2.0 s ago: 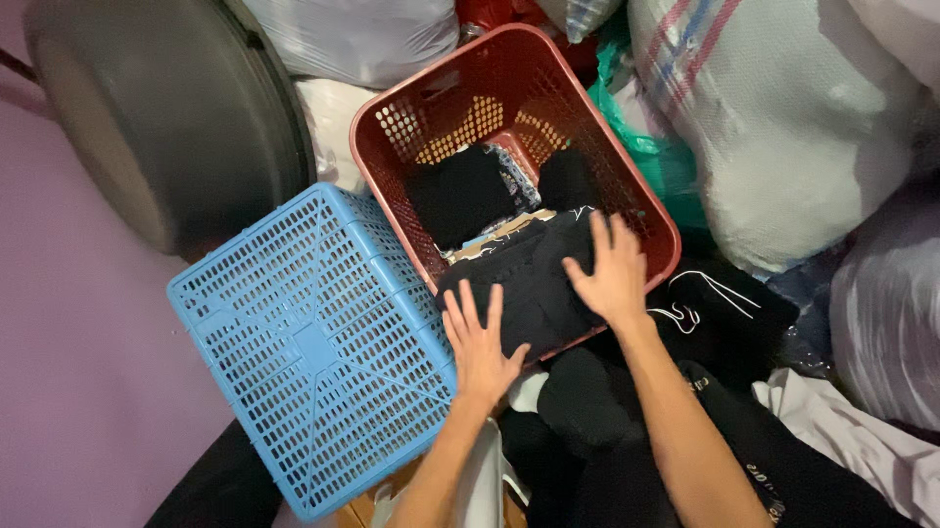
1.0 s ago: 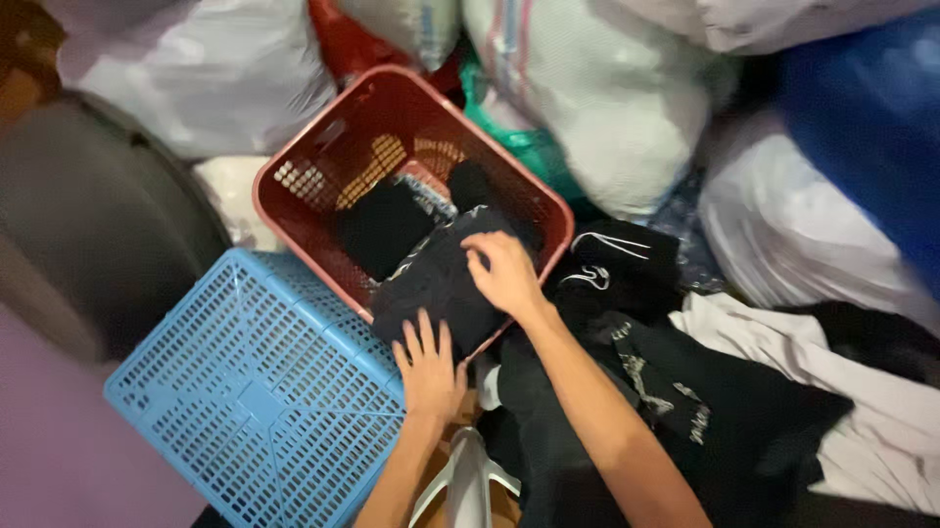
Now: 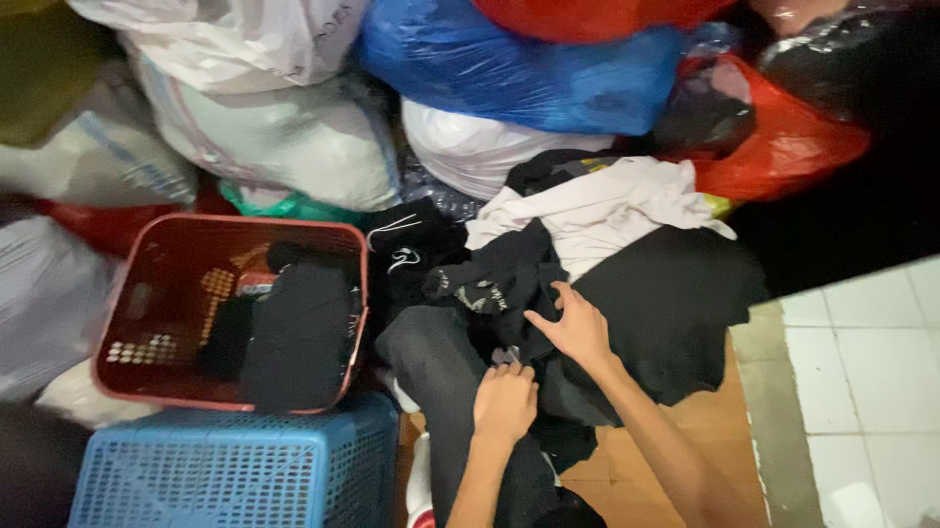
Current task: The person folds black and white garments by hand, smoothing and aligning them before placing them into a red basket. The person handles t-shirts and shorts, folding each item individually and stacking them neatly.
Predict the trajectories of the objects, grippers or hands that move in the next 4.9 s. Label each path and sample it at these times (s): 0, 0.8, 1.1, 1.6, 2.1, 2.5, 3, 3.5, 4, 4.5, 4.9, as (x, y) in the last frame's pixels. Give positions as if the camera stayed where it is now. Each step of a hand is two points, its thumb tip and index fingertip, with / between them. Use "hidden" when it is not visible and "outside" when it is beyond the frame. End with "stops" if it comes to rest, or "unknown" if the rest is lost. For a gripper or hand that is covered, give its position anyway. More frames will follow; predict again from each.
black t-shirt with white Borneo print: (514, 301) (501, 393) (496, 388) (287, 468) outside outside outside outside outside (294, 526) outside
left hand: (535, 386)/(529, 381) (474, 330)/(481, 323) (478, 457)/(483, 423) outside outside outside outside outside outside outside outside
right hand: (536, 316)/(558, 289) (562, 456)/(564, 468) (526, 352)/(496, 359) (309, 478)/(290, 444) (342, 432)/(335, 413) (334, 477)/(367, 480) (221, 522)/(232, 524) outside outside (318, 414)/(308, 407) (312, 399)/(314, 389)

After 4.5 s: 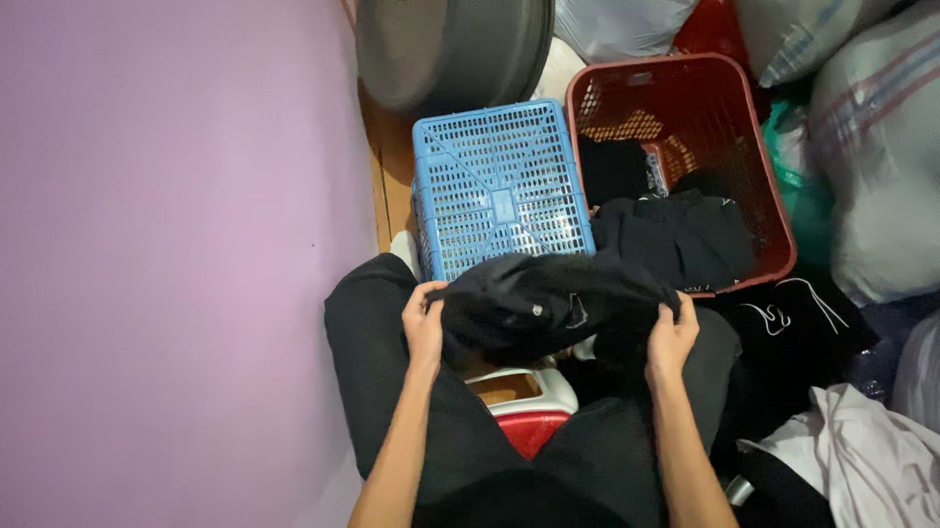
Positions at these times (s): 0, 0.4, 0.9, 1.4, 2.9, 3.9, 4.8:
black t-shirt with white Borneo print: (546, 305) (548, 317) (532, 311) (505, 313) (523, 318) (517, 296) (495, 212)
left hand: (444, 296)/(447, 284) (423, 277)/(418, 269) (426, 278)/(421, 270) (499, 302)/(507, 292) (457, 263)/(458, 229) (424, 271)/(427, 251) (441, 178)/(434, 146)
right hand: (664, 303)/(663, 290) (685, 296)/(694, 295) (655, 307)/(652, 297) (516, 348)/(508, 330) (597, 338)/(593, 327) (628, 282)/(627, 267) (547, 194)/(561, 158)

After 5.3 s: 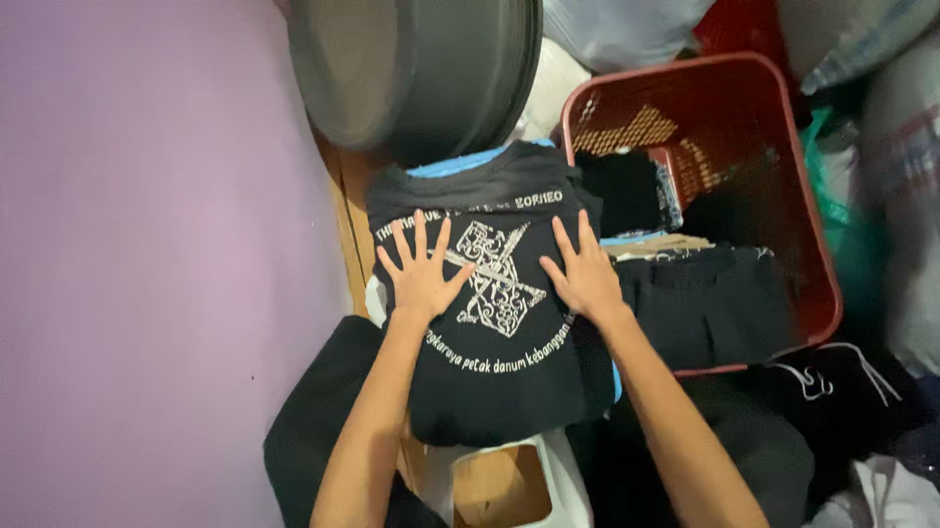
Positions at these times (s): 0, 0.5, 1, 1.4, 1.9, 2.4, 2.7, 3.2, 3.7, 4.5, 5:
black t-shirt with white Borneo print: (496, 290) (496, 290) (507, 292) (505, 292) (513, 303) (511, 301) (513, 301) (512, 302) (509, 301) (513, 304) (502, 296)
left hand: (474, 269)/(447, 221) (550, 426)/(542, 374) (457, 404)/(432, 393) (438, 393)/(435, 392) (445, 394)/(436, 388) (454, 405)/(439, 391) (446, 401)/(413, 390) (480, 433)/(478, 399) (541, 403)/(549, 390) (593, 406)/(592, 385) (613, 263)/(618, 242)
right hand: (543, 263)/(557, 218) (606, 395)/(623, 363) (625, 384)/(631, 383) (600, 381)/(598, 370) (617, 387)/(609, 382) (601, 392)/(592, 386) (664, 371)/(668, 368) (666, 384)/(670, 375) (686, 387)/(689, 383) (610, 389)/(625, 353) (618, 319)/(628, 293)

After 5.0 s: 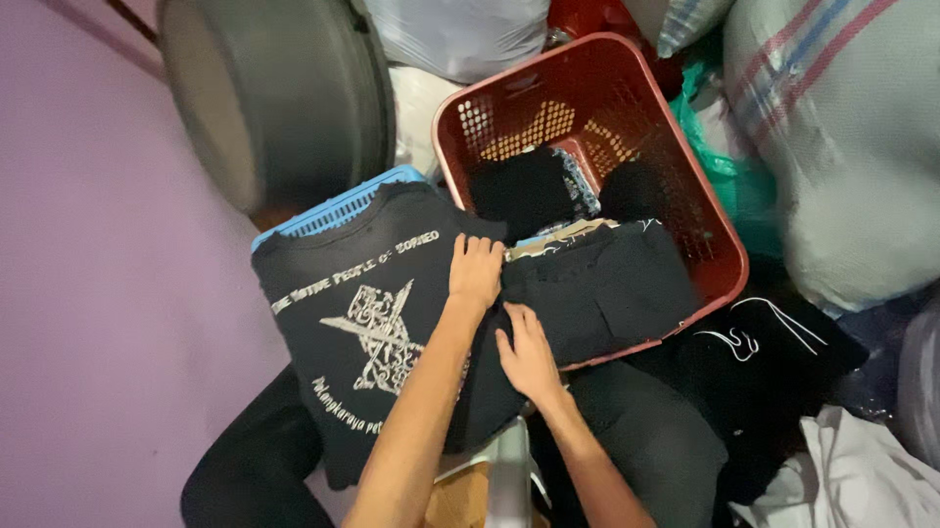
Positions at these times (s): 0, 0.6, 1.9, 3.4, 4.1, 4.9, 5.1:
left hand: (495, 273)/(495, 251) (469, 237)/(483, 221) (444, 219)/(426, 208) (344, 294)/(321, 283) (385, 254)/(370, 238) (371, 342)/(363, 330) (363, 345)/(366, 337)
right hand: (501, 331)/(508, 302) (497, 306)/(503, 284) (462, 290)/(465, 261) (427, 326)/(423, 289) (422, 331)/(411, 296) (447, 358)/(424, 303) (506, 365)/(497, 311)

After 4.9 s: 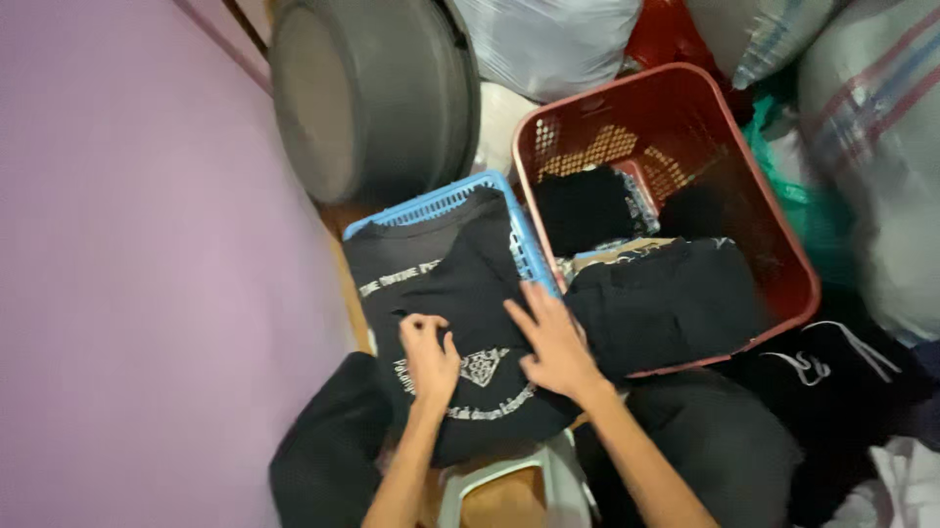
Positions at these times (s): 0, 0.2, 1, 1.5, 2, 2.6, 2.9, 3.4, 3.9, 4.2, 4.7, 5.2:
black t-shirt with white Borneo print: (455, 323) (467, 328) (469, 337) (469, 337) (473, 332) (470, 336) (470, 341) (463, 342) (454, 352) (470, 345) (446, 356) (451, 355)
left hand: (450, 334)/(444, 321) (439, 337)/(443, 328) (577, 368)/(568, 366) (570, 387)/(563, 370) (554, 407)/(525, 380) (546, 425)/(530, 427) (526, 393)/(518, 392) (517, 337)/(503, 344) (417, 349)/(407, 347) (398, 360)/(401, 368) (357, 342)/(362, 335) (438, 372)/(418, 329)
right hand: (527, 353)/(511, 298) (579, 366)/(575, 313) (580, 417)/(586, 395) (577, 438)/(588, 422) (576, 438)/(582, 413) (572, 426)/(571, 394) (573, 414)/(575, 387) (573, 396)/(579, 384) (493, 391)/(493, 361) (402, 400)/(392, 366) (399, 383)/(392, 351) (440, 306)/(445, 308)

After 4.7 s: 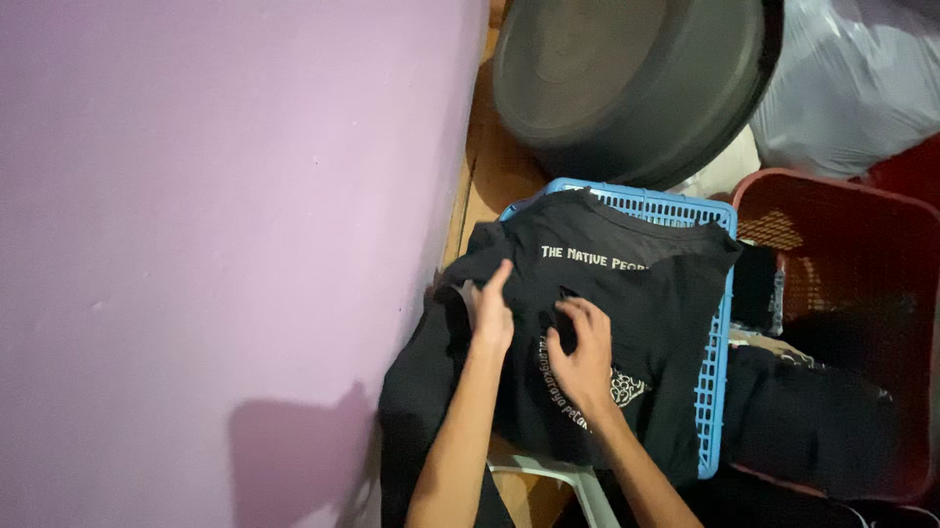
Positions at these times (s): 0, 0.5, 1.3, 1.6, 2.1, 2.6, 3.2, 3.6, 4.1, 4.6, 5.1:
black t-shirt with white Borneo print: (602, 334) (617, 338) (622, 338) (623, 336) (618, 350) (615, 348) (624, 337) (627, 341) (622, 334) (623, 346) (635, 348)
left hand: (505, 263)/(505, 258) (603, 348)/(619, 299) (606, 356)/(610, 328) (624, 353)/(611, 326) (572, 232)/(566, 200) (557, 223)/(559, 208) (609, 249)/(599, 238) (607, 322)/(613, 261) (556, 372)/(557, 342) (543, 396)/(537, 381) (561, 446)/(553, 430)
right hand: (549, 332)/(561, 299) (624, 284)/(618, 287) (681, 288)/(689, 299) (711, 296)/(716, 303) (629, 273)/(647, 244) (612, 264)/(627, 248) (619, 305)/(649, 273) (665, 353)/(682, 332) (639, 368)/(651, 320) (549, 381)/(543, 385) (579, 389)/(577, 390)

